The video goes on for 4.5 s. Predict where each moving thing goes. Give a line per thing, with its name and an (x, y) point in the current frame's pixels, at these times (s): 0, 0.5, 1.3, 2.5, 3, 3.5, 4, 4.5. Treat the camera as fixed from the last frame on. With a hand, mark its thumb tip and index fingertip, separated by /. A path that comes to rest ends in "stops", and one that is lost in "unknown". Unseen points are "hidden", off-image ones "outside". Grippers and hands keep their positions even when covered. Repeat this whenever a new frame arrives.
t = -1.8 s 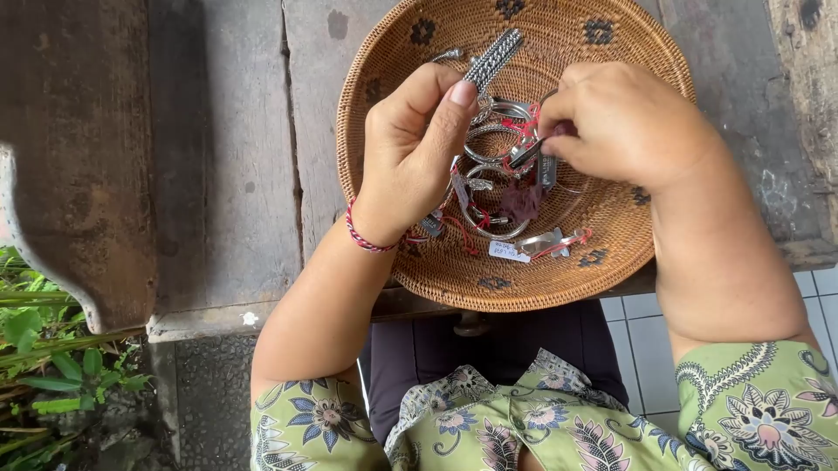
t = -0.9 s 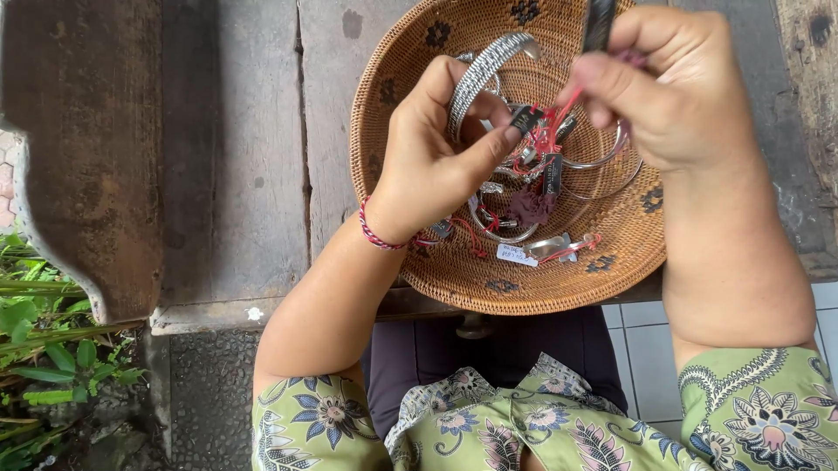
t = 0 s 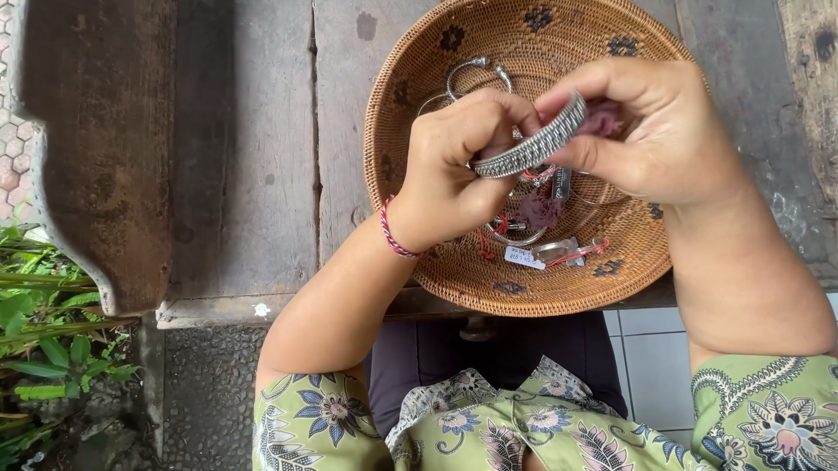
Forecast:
wide patterned silver cuff bracelet: (534, 145) (452, 57) (498, 89) (472, 59) (485, 75) (485, 78) (500, 65) (512, 71)
small purple polishing cloth: (600, 122) (672, 86) (631, 137) (750, 102) (788, 66) (755, 107) (797, 67) (694, 39)
price tag with red string: (520, 118) (504, 114) (539, 130) (522, 78) (528, 99) (528, 102) (631, 135) (582, 114)
left hand: (516, 153)/(486, 169) (496, 119)/(458, 110) (522, 119)/(533, 131) (495, 90)/(493, 104) (499, 98)/(496, 118) (498, 98)/(496, 115) (482, 86)/(515, 101) (492, 93)/(519, 115)
right hand: (543, 156)/(542, 107) (616, 114)/(610, 116) (557, 126)/(581, 139) (757, 50)/(700, 2) (714, 55)/(732, 8) (697, 113)/(663, 121) (730, 60)/(689, 29) (674, 35)/(664, 53)

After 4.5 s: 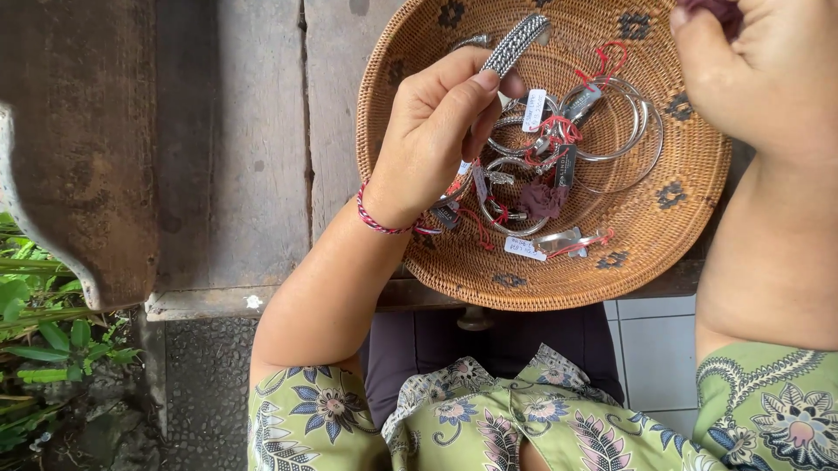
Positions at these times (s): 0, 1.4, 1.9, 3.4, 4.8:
wide patterned silver cuff bracelet: (513, 47) (565, 128) hidden (589, 139) hidden
small purple polishing cloth: (711, 13) (594, 100) (583, 122) (660, 65) (571, 150)
left hand: (491, 72)/(520, 97) (555, 148)/(513, 161) (557, 151)/(524, 165) (558, 163)/(517, 180) (556, 159)/(510, 179)
right hand: (690, 8)/(678, 28) (590, 93)/(597, 92) (554, 140)/(561, 129) (679, 39)/(672, 44) (555, 163)/(564, 141)

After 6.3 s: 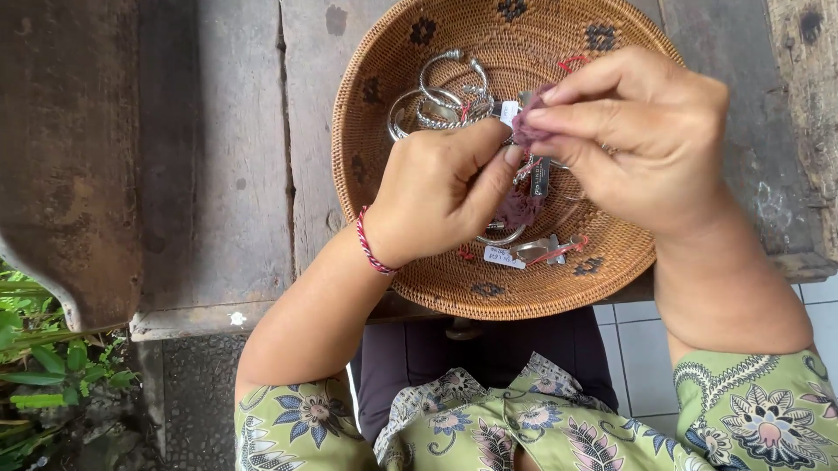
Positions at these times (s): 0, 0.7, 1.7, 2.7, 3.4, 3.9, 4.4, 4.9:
wide patterned silver cuff bracelet: (521, 144) (527, 135) (516, 107) (483, 113) (459, 98) (490, 127) stops
small purple polishing cloth: (532, 118) (550, 102) (546, 70) (606, 85) (666, 95) (583, 150) (623, 138) (691, 84)
price tag with red string: (509, 114) (509, 114) (509, 114) (488, 136) (487, 153) hidden hidden hidden
left hand: (516, 156)/(484, 176) (515, 160)/(475, 183) (494, 144)/(478, 170) (514, 158)/(512, 151) (490, 126)/(495, 138) (511, 151)/(474, 179) (507, 156)/(494, 165) (504, 156)/(481, 171)
right hand: (519, 131)/(533, 117) (547, 110)/(560, 99) (552, 69)/(564, 65) (551, 101)/(549, 96) (575, 73)/(592, 77) (518, 160)/(533, 156) (541, 160)/(551, 147) (609, 77)/(623, 76)

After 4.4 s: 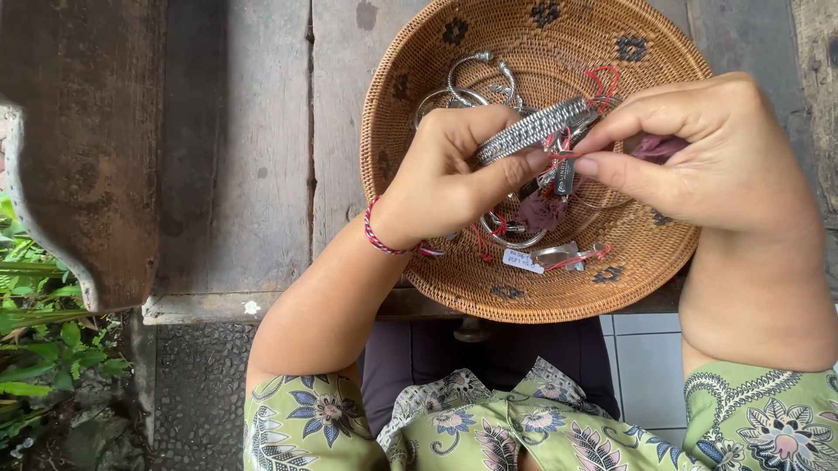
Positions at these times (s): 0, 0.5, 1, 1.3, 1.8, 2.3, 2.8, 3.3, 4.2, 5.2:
wide patterned silver cuff bracelet: (530, 130) (527, 134) (542, 139) (527, 143) (511, 111) (526, 123) (578, 156) (520, 96) (528, 78) (545, 111)
small purple polishing cloth: (659, 148) (731, 98) (670, 130) (642, 140) (631, 154) (652, 191) (643, 179) (635, 167) (636, 229) hidden
price tag with red string: hidden hidden hidden hidden hidden (607, 169) (609, 166) (627, 181) (664, 213) hidden
left hand: (546, 160)/(530, 167) (541, 159)/(516, 172) (557, 161)/(560, 144) (559, 166)/(547, 178) (532, 133)/(532, 134) (536, 150)/(537, 152) (548, 164)/(577, 167) (522, 116)/(513, 138) (492, 125)/(513, 120) (512, 117)/(522, 122)
right hand: (573, 165)/(584, 154) (648, 87)/(660, 87) (600, 136)/(603, 140) (559, 149)/(567, 139) (545, 163)/(558, 151) (681, 81)/(657, 88) (602, 97)/(589, 95) (560, 141)/(562, 128) (679, 164)/(695, 159) (512, 182)/(523, 184)

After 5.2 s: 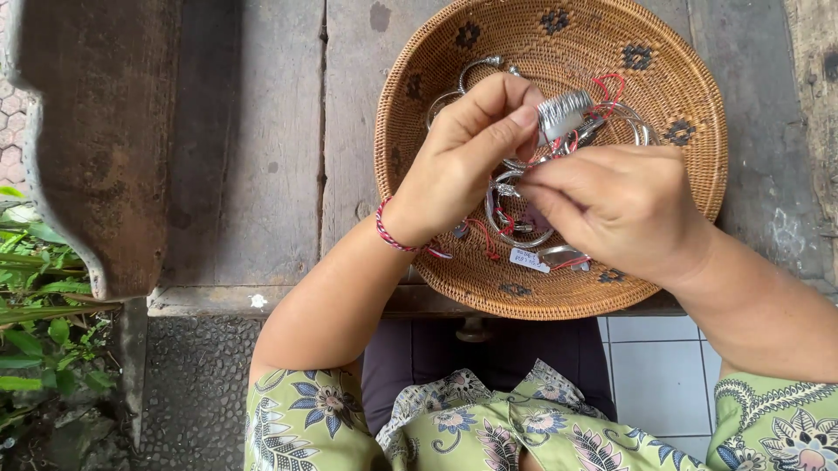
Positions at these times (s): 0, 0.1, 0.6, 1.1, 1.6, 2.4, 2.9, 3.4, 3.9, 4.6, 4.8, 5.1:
wide patterned silver cuff bracelet: (562, 110) (563, 176) (570, 123) (537, 89) (588, 148) (573, 106) (524, 133) (527, 168) (551, 180) (580, 133) (548, 145) (581, 148)
small purple polishing cloth: hidden hidden (605, 146) (632, 139) (661, 132) (720, 47) (575, 110) (573, 176) (589, 158) (664, 81) (563, 153) (612, 112)
price tag with red string: hidden hidden hidden hidden (510, 220) (492, 151) hidden hidden hidden hidden hidden hidden
left hand: (530, 115)/(538, 121) (539, 122)/(531, 139) (557, 143)/(559, 126) (529, 114)/(526, 114) (561, 156)/(568, 164) (534, 129)/(557, 130) (546, 142)/(521, 164) (561, 173)/(531, 190) (570, 185)/(536, 202) (559, 156)/(565, 162) (559, 163)/(556, 167) (563, 172)/(575, 158)
right hand: (524, 180)/(534, 183) (510, 204)/(529, 204) (544, 124)/(597, 172) (524, 208)/(547, 187) (594, 149)/(596, 132) (711, 67)/(767, 21) (576, 91)/(579, 91) (583, 167)/(568, 143) (600, 146)/(576, 149) (691, 62)/(655, 58) (558, 152)/(561, 109) (641, 83)/(614, 90)

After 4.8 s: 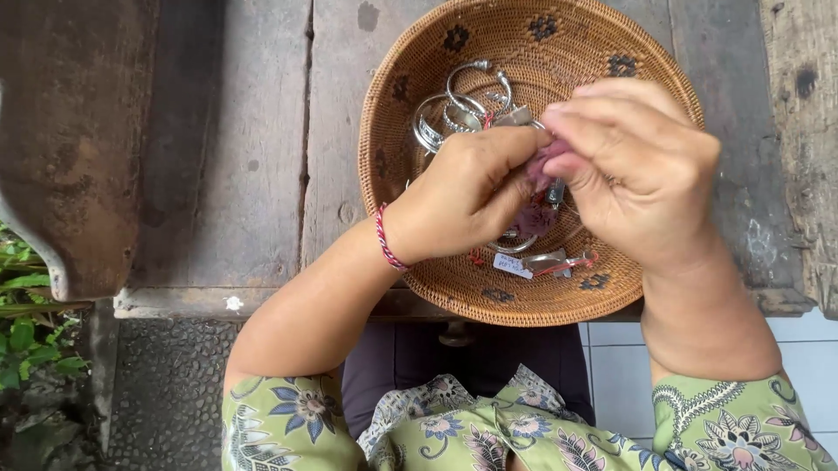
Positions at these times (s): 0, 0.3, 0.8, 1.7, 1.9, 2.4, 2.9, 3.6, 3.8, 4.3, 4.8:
wide patterned silver cuff bracelet: (534, 152) (567, 156) (571, 157) (572, 161) (556, 144) (519, 139) (531, 150) (548, 166) (550, 156) (545, 163) (546, 165)
small purple polishing cloth: (549, 161) (598, 121) (608, 123) (611, 109) (602, 91) (518, 116) (537, 125) (570, 138) (571, 133) (608, 124) (559, 148)
left hand: (545, 170)/(542, 175) (549, 180)/(560, 166) (549, 177)/(556, 171) (551, 183)/(554, 178) (539, 167)/(532, 177) (520, 150)/(508, 162) (504, 156)/(499, 170) (544, 177)/(569, 161) (540, 173)/(545, 174) (535, 197)/(551, 194) (540, 175)/(526, 192)
right hand: (544, 160)/(547, 117) (627, 94)/(600, 99) (633, 93)/(604, 100) (628, 79)/(618, 93) (593, 107)/(598, 66) (533, 118)/(533, 108) (527, 140)/(545, 129) (572, 157)/(576, 152) (579, 154)/(562, 125) (619, 141)/(590, 137) (564, 155)/(559, 138)

